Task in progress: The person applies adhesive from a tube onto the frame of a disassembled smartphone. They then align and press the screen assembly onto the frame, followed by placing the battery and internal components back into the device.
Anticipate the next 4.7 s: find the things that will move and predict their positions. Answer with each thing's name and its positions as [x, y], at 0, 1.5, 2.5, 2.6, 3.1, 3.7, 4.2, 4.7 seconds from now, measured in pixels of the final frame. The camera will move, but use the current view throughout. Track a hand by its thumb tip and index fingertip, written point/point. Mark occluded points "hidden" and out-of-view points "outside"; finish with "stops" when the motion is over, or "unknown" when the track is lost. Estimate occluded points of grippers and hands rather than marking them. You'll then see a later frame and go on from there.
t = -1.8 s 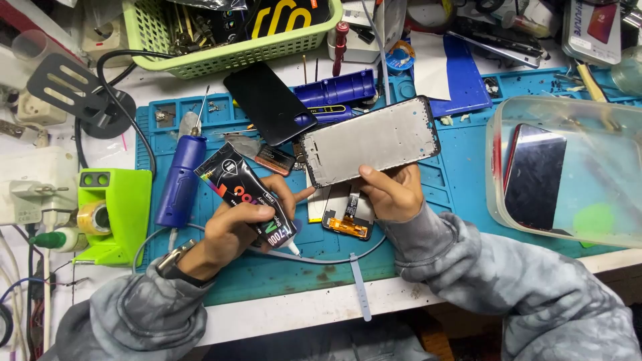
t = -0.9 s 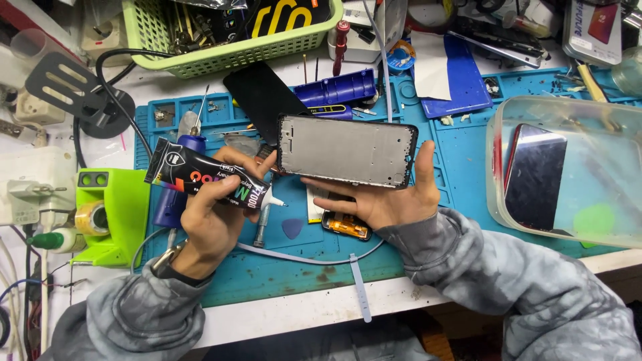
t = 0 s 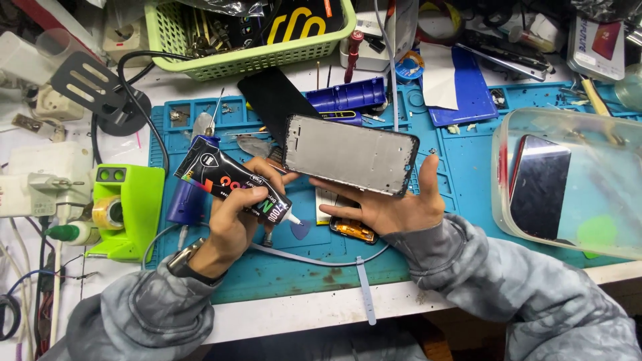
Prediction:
black adhesive tube: [234, 182] [220, 175] stops
smartphone frame with grey metal plate: [350, 154] [337, 179] [342, 174] stops
left hand: [263, 188]/[277, 196] [255, 180]/[270, 180] [259, 157]/[257, 146] [250, 156]/[255, 150] [253, 157]/[257, 153] [253, 159]/[258, 156] [252, 158]/[258, 154] [250, 157]/[255, 152]
right hand: [435, 158]/[349, 145] [375, 164]/[339, 157] [381, 159]/[348, 153] [381, 161]/[347, 157] [382, 163]/[346, 156] [381, 165]/[346, 157] [382, 167]/[346, 156] [381, 171]/[343, 160]

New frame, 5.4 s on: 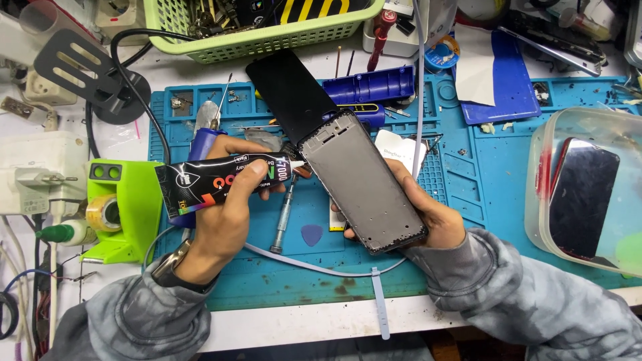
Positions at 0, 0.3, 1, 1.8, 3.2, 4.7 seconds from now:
black adhesive tube: [223, 182] [218, 182] [228, 185] [240, 193] [236, 190] [234, 195]
left hand: [259, 160]/[264, 154] [257, 158]/[260, 151] [267, 166]/[268, 160] [280, 176]/[285, 172] [275, 175]/[278, 171] [273, 178]/[279, 176]

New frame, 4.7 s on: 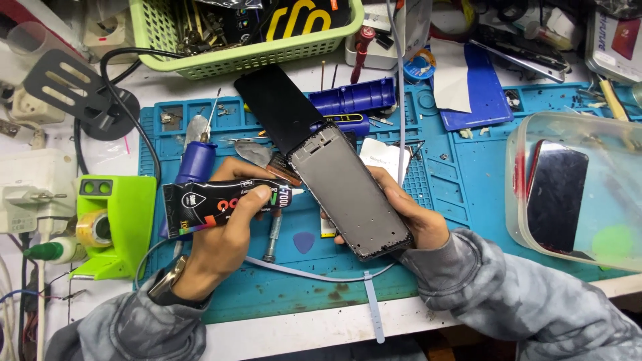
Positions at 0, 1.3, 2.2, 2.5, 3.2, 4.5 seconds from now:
black adhesive tube: [227, 203] [247, 213] [249, 218] [253, 221] [254, 224] [249, 220]
left hand: [264, 186]/[270, 184] [286, 199]/[291, 196] [288, 207]/[293, 201] [291, 209]/[296, 203] [293, 212]/[296, 207] [287, 207]/[290, 198]

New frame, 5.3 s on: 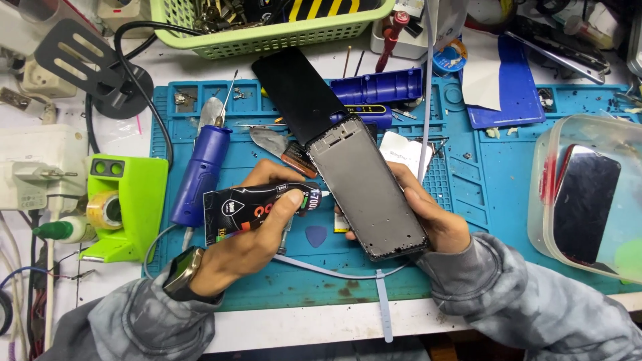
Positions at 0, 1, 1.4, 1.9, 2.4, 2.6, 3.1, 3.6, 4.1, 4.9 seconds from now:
black adhesive tube: [261, 210] [260, 206] [259, 207] [269, 218] [287, 229] [287, 228] [291, 231] [284, 228] stops
left hand: [298, 191]/[303, 188] [295, 187]/[301, 186] [297, 190]/[300, 184] [312, 207]/[314, 199] [327, 224]/[330, 213] [325, 221]/[329, 212] [329, 226]/[335, 220] [325, 219]/[328, 211] stops

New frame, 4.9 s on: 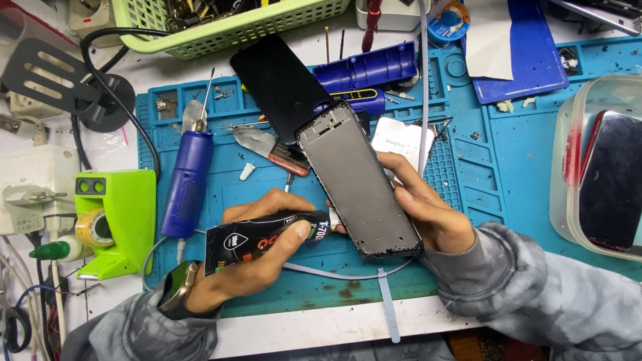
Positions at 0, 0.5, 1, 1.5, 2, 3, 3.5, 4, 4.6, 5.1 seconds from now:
black adhesive tube: [265, 238] [256, 232] [255, 231] [279, 259] [293, 267] [290, 265] [289, 265] [291, 269] [290, 267] [285, 265]
left hand: [306, 224]/[313, 214] [298, 215]/[302, 205] [299, 214]/[303, 204] [322, 249]/[332, 239] [335, 259]/[344, 249] [333, 258]/[342, 247] [331, 258]/[341, 247] [334, 262]/[344, 251] [331, 261]/[341, 250] [330, 257]/[338, 248]

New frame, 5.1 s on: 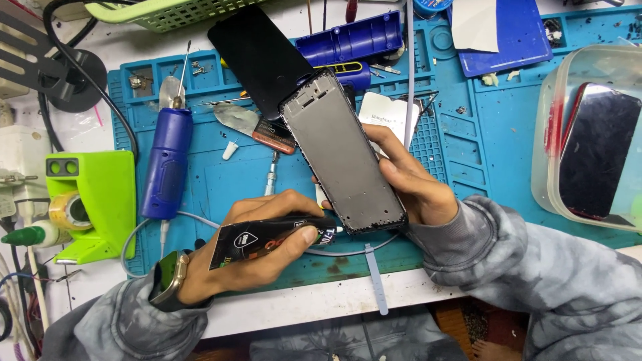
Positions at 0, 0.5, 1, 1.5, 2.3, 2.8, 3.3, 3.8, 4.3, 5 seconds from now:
black adhesive tube: [271, 239] [272, 239] [267, 237] [268, 236] [263, 233] [222, 212] [187, 207] [191, 220] [208, 226] [277, 243]
smartphone frame with grey metal plate: [343, 151] [341, 151] [341, 152] [344, 154] [345, 152] [349, 155] [334, 175] [388, 219] [403, 227] [403, 227]
left hand: [315, 230]/[324, 221] [314, 231]/[326, 222] [309, 226]/[318, 215] [309, 224]/[318, 216] [302, 217]/[310, 205] [269, 193]/[269, 175] [234, 181]/[241, 166] [243, 197]/[252, 177] [187, 221]/[268, 183] [318, 280]/[298, 202]
right hand: [382, 164]/[350, 131] [381, 162]/[350, 130] [383, 163]/[350, 130] [383, 162]/[351, 131] [385, 162]/[350, 132] [391, 159]/[352, 130] [459, 149]/[339, 129] [460, 206]/[406, 156] [440, 188]/[421, 138] [332, 239]/[327, 211]

